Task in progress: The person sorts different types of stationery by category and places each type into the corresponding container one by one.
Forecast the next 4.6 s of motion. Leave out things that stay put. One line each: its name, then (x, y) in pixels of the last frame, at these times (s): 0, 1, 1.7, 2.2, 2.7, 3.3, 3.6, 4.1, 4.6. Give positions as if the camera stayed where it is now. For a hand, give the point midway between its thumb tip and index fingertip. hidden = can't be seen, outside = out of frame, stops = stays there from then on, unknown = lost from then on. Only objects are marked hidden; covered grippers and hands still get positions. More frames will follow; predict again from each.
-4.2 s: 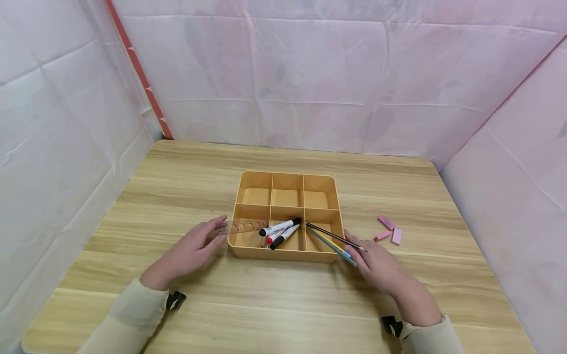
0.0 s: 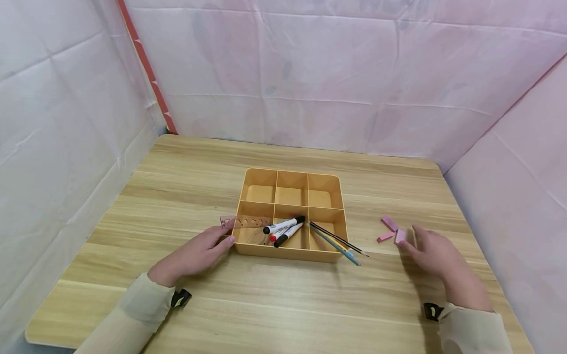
light pink eraser: (400, 236) (401, 235) (403, 235) (405, 232) (400, 222) (377, 208) (364, 202) (348, 199) (334, 200)
right hand: (420, 237) (415, 250) (418, 252) (421, 248) (413, 231) (394, 218) (382, 211) (367, 207) (352, 207)

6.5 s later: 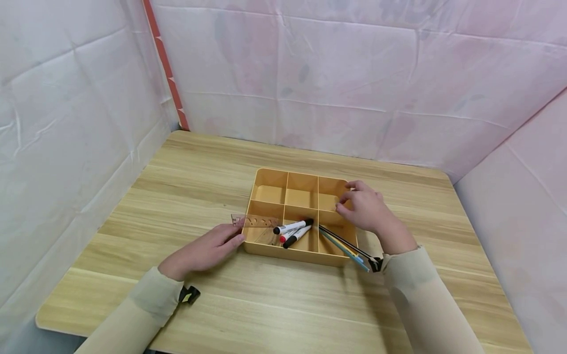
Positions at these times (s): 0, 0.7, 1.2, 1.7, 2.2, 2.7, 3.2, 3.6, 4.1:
right hand: (349, 209) (365, 204) (379, 212) (394, 225) (408, 234) (415, 237) (416, 239) stops

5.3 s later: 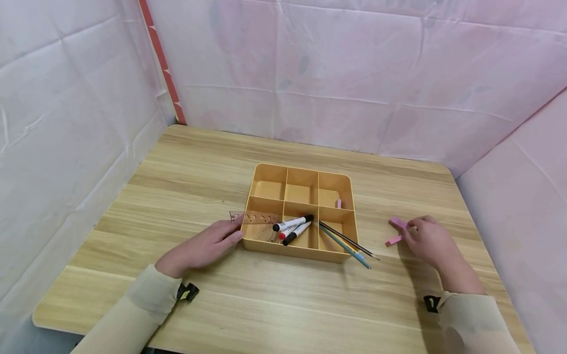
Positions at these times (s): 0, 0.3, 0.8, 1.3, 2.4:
pink eraser: (399, 223) (396, 217) (386, 207) (374, 197) (345, 193)
right hand: (420, 233) (416, 226) (407, 215) (393, 205) (362, 200)

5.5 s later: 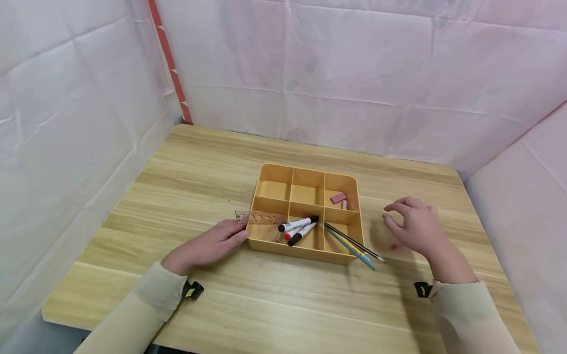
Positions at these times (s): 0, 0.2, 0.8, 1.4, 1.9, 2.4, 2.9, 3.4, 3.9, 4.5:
right hand: (396, 217) (403, 223) (414, 232) (415, 240) (418, 246) stops

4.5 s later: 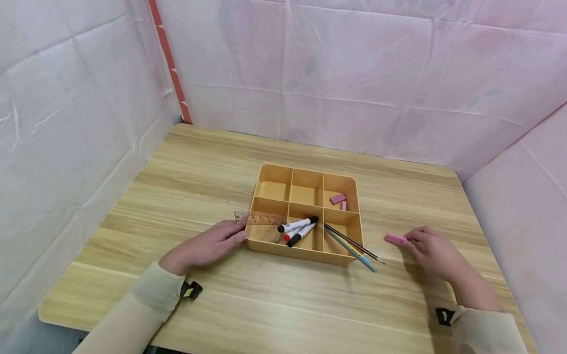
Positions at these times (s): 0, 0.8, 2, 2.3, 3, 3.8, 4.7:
pink eraser: (396, 239) (388, 224) (367, 201) (364, 198) (343, 198) hidden (346, 205)
right hand: (417, 246) (408, 231) (386, 203) (382, 200) (357, 199) (347, 202) (366, 209)

